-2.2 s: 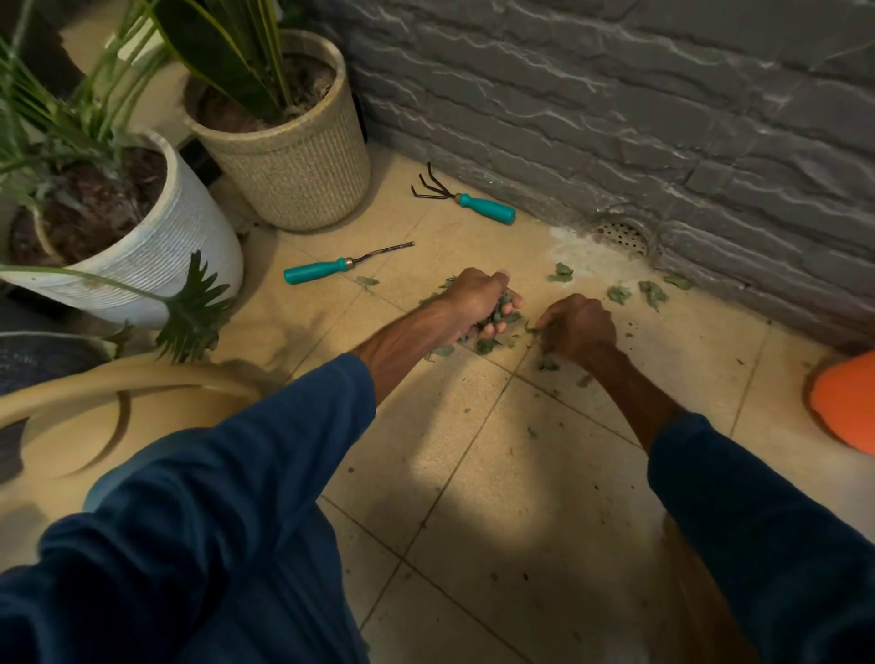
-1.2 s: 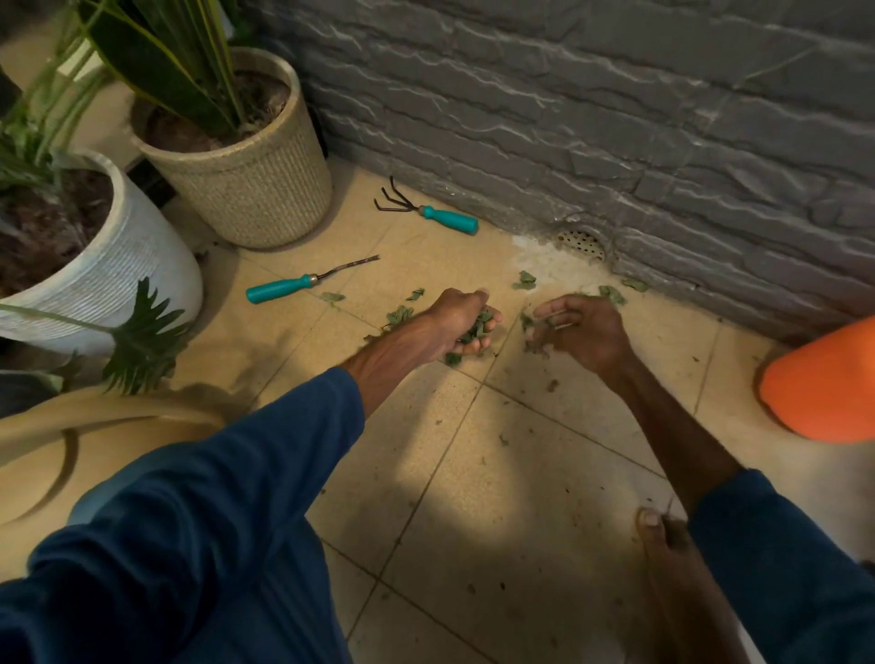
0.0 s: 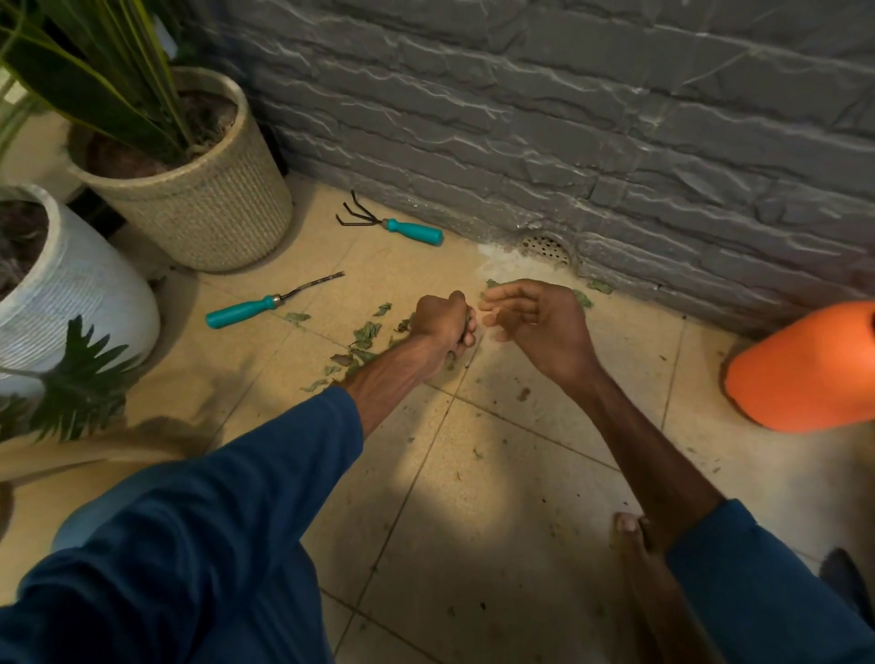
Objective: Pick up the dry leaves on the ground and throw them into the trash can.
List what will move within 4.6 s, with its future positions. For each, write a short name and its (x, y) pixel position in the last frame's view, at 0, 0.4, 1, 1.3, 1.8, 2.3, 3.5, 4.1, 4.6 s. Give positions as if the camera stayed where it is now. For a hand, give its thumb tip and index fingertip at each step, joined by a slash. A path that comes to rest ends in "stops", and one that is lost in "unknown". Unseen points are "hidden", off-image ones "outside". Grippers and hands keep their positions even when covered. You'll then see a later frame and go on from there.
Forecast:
bunch of dry green leaves: (465, 326) (476, 319) (489, 320) (490, 320) (482, 321) (482, 320) (422, 321) (432, 319) (414, 326)
narrow dry leaf: (599, 286) (599, 286) (620, 308) (613, 325) hidden hidden hidden hidden hidden
crumpled green leaf: (492, 285) (492, 285) (492, 285) (492, 285) (492, 285) (492, 285) (490, 298) (470, 285) (421, 318)
left hand: (456, 303)/(474, 316) (469, 296)/(484, 310) (488, 295)/(502, 312) (489, 295)/(502, 311) (481, 296)/(495, 312) (481, 295)/(494, 312) (423, 297)/(436, 311) (427, 293)/(444, 310) (414, 291)/(440, 303)
right hand: (505, 316)/(491, 299) (610, 318)/(603, 296) (628, 325)/(620, 317) (619, 330)/(608, 329) (578, 308)/(572, 308) (580, 311)/(570, 305) (494, 304)/(490, 295) (471, 302)/(478, 271) (425, 326)/(414, 307)

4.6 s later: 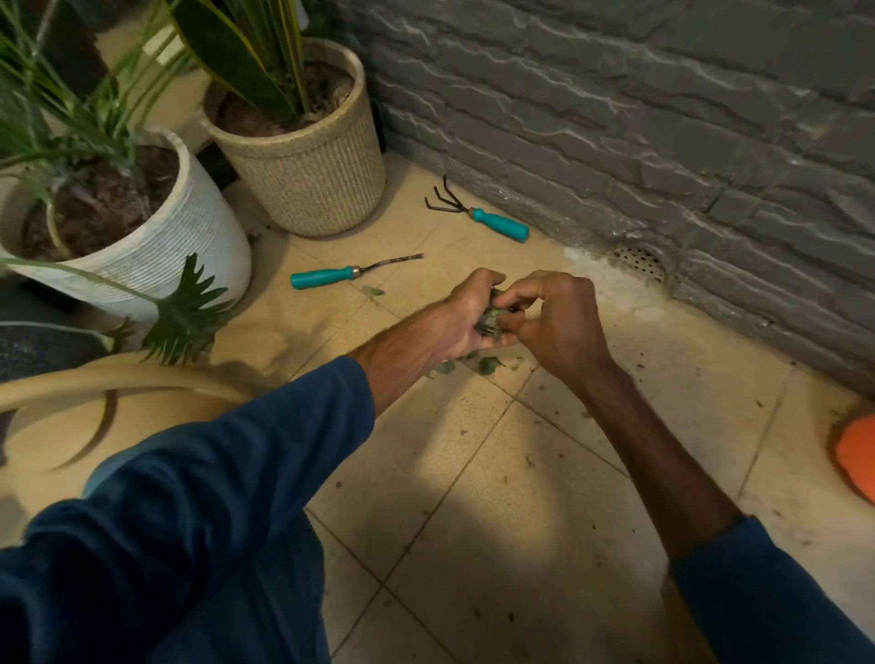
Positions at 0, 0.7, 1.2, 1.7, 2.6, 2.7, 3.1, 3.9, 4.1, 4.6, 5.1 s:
bunch of dry green leaves: (489, 319) (438, 310) (423, 317) (412, 319) (422, 332) (417, 332) (414, 315) (425, 283) (429, 293) (447, 292) (468, 277)
small dark green leaf: (488, 366) (488, 366) (503, 360) (506, 341) (430, 322) hidden hidden hidden hidden hidden hidden
left hand: (496, 283)/(521, 300) (438, 288)/(448, 300) (425, 295)/(433, 311) (416, 298)/(424, 312) (436, 299)/(446, 308) (428, 296)/(440, 306) (412, 300)/(423, 306) (427, 263)/(430, 268) (427, 270)/(439, 281) (426, 269)/(445, 280) (449, 255)/(463, 263)
right hand: (502, 321)/(495, 299) (506, 363)/(502, 350) (506, 361)/(502, 356) (509, 352)/(502, 346) (430, 320)/(424, 300) (424, 321)/(415, 303) (461, 298)/(448, 283) (512, 382)/(501, 384) (490, 335)/(489, 322) (441, 269)/(427, 260) (511, 479)/(526, 464)

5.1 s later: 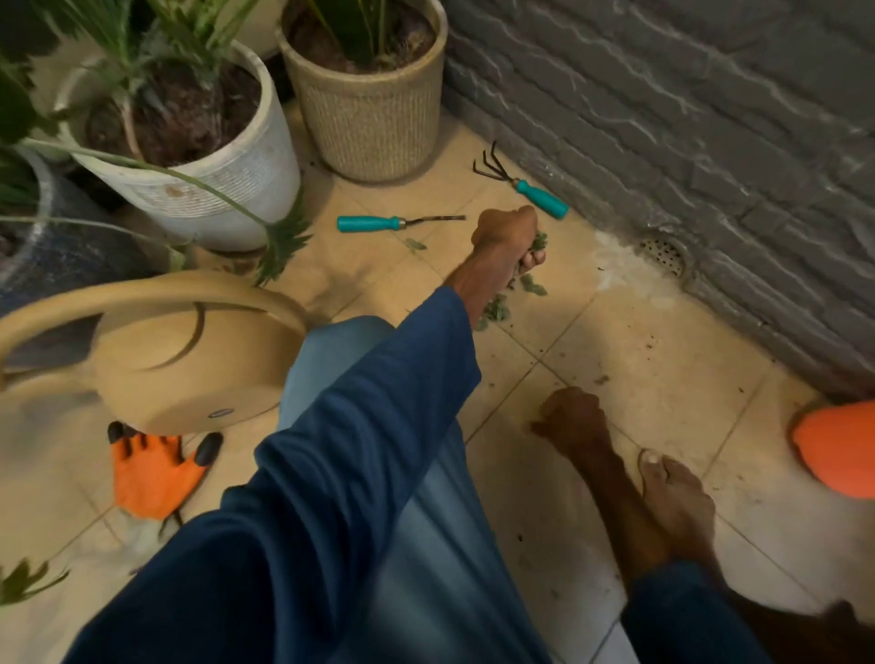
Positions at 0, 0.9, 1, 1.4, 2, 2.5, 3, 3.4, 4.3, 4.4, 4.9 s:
bunch of dry green leaves: (535, 246) (502, 278) (495, 275) (468, 260) (399, 262) (402, 256) (409, 253) (407, 253) (396, 246) (390, 244) (377, 245)
left hand: (520, 224)/(533, 233) (514, 262)/(527, 266) (508, 260)/(523, 260) (483, 240)/(487, 247) (408, 242)/(411, 247) (412, 235)/(414, 241) (419, 231)/(421, 236) (416, 230)/(420, 234) (406, 226)/(409, 228) (399, 222)/(403, 226) (385, 221)/(389, 227)
right hand: (532, 429)/(546, 417) (521, 246)/(526, 226) (509, 250)/(510, 231) (510, 230)/(507, 216) (476, 325)/(471, 329) (499, 330)/(497, 326) (489, 343)/(489, 339) (479, 352)/(478, 351) (457, 339)/(451, 334) (444, 332)/(440, 327) (433, 342)/(430, 330)

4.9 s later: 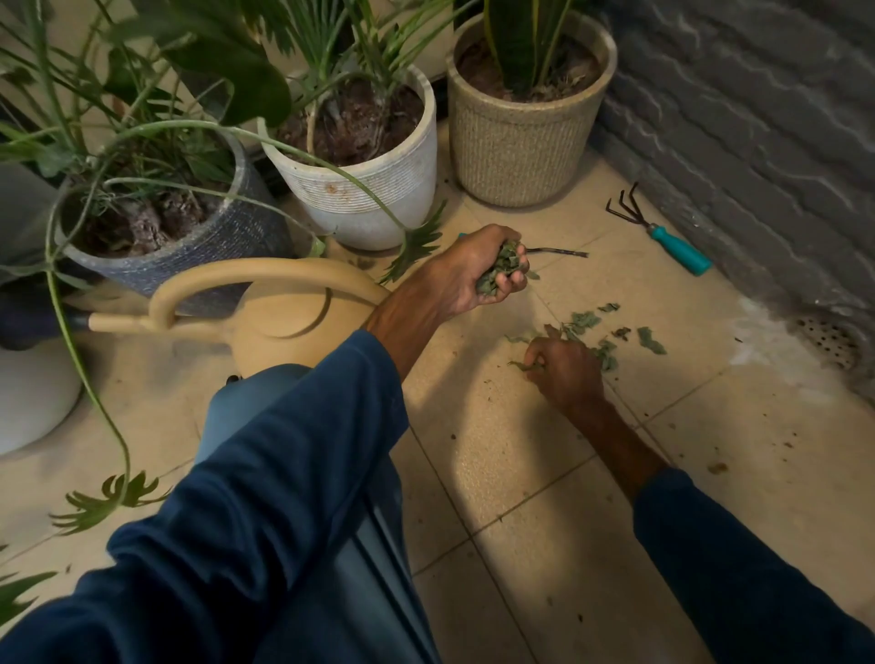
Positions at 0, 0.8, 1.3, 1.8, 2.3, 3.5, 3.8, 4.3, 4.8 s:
bunch of dry green leaves: (500, 267) (500, 264) (504, 262) (507, 263) (485, 255) (554, 261) (554, 261) (558, 263) (571, 264)
yellowish green leaf: (529, 363) (524, 368) (544, 346) (538, 334) (542, 305) (611, 303) (637, 304) (596, 295) (658, 313)
left hand: (514, 245)/(518, 252) (514, 239)/(519, 248) (515, 238)/(522, 246) (520, 239)/(525, 247) (497, 230)/(503, 237) (570, 238)/(576, 247) (571, 239)/(577, 247) (575, 241)/(581, 249) (590, 242)/(597, 250)
right hand: (528, 376)/(528, 362) (531, 374)/(521, 368) (556, 347)/(545, 346) (535, 344)/(534, 332) (536, 311)/(530, 302) (606, 316)/(601, 308) (624, 315)/(622, 305) (589, 305)/(588, 296) (654, 324)/(656, 309)

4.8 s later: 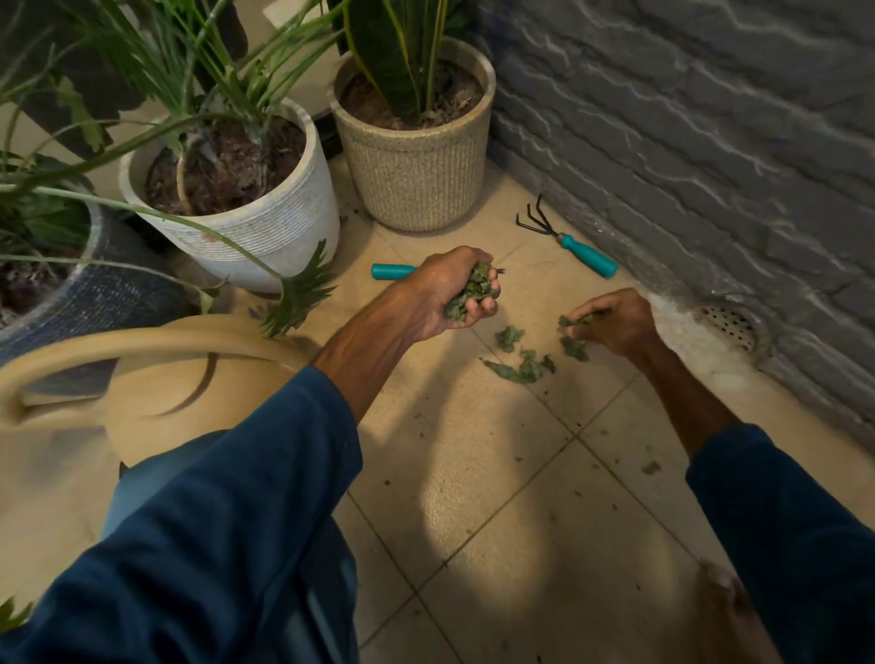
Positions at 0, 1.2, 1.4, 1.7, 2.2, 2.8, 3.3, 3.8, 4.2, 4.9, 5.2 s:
bunch of dry green leaves: (470, 290) (515, 302) (513, 305) (509, 318) (492, 311) (489, 320) (469, 307) stops
yellowish green leaf: (574, 322) (570, 266) (553, 273) (536, 288) hidden hidden hidden hidden hidden hidden hidden
gray-green leaf piece: (574, 348) (538, 265) hidden hidden hidden hidden hidden hidden hidden hidden hidden
left hand: (487, 265)/(490, 274) (510, 280)/(539, 288) (507, 278)/(538, 285) (511, 276)/(534, 295) (489, 280)/(505, 288) (488, 279)/(504, 293) (470, 282)/(481, 289) stops
right hand: (571, 334)/(571, 318) (535, 286)/(538, 254) (521, 290)/(522, 262) (511, 301)/(511, 276) (504, 308)/(474, 296) (491, 297)/(496, 278) (545, 361)/(555, 349) (531, 368)/(540, 371) (542, 378)/(545, 367) (527, 394)/(522, 388) (521, 387)/(532, 364)

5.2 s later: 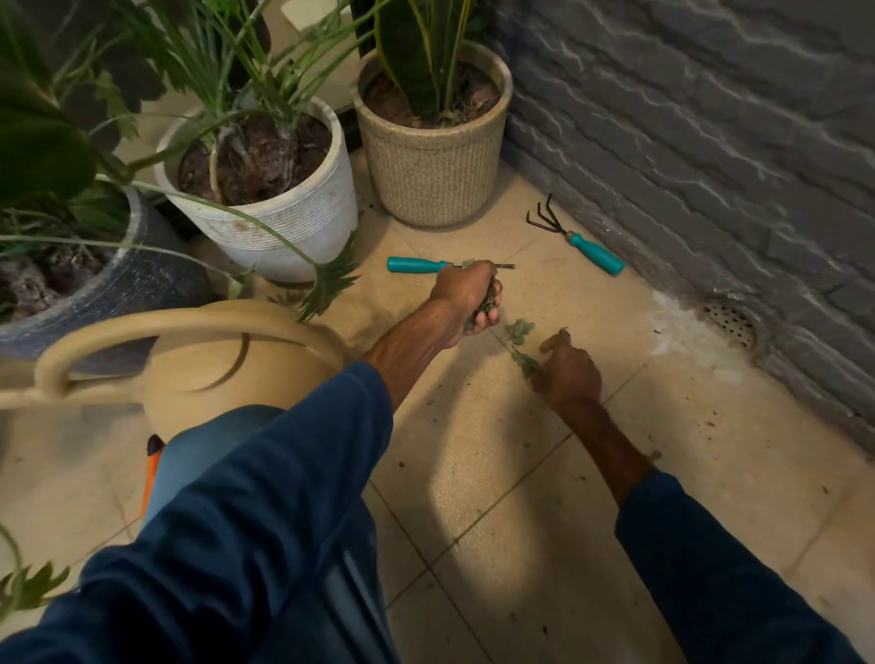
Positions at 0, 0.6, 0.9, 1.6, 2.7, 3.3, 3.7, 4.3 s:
long green leaf with stem: (526, 363) (545, 341) (545, 341) (539, 326) hidden hidden hidden hidden
left hand: (490, 276)/(499, 286) (486, 275)/(493, 285) (484, 272)/(492, 284) (478, 263)/(485, 277) unknown
right hand: (530, 377)/(540, 356) (558, 345)/(555, 341) (555, 349)/(556, 333) (535, 340)/(533, 328) unknown

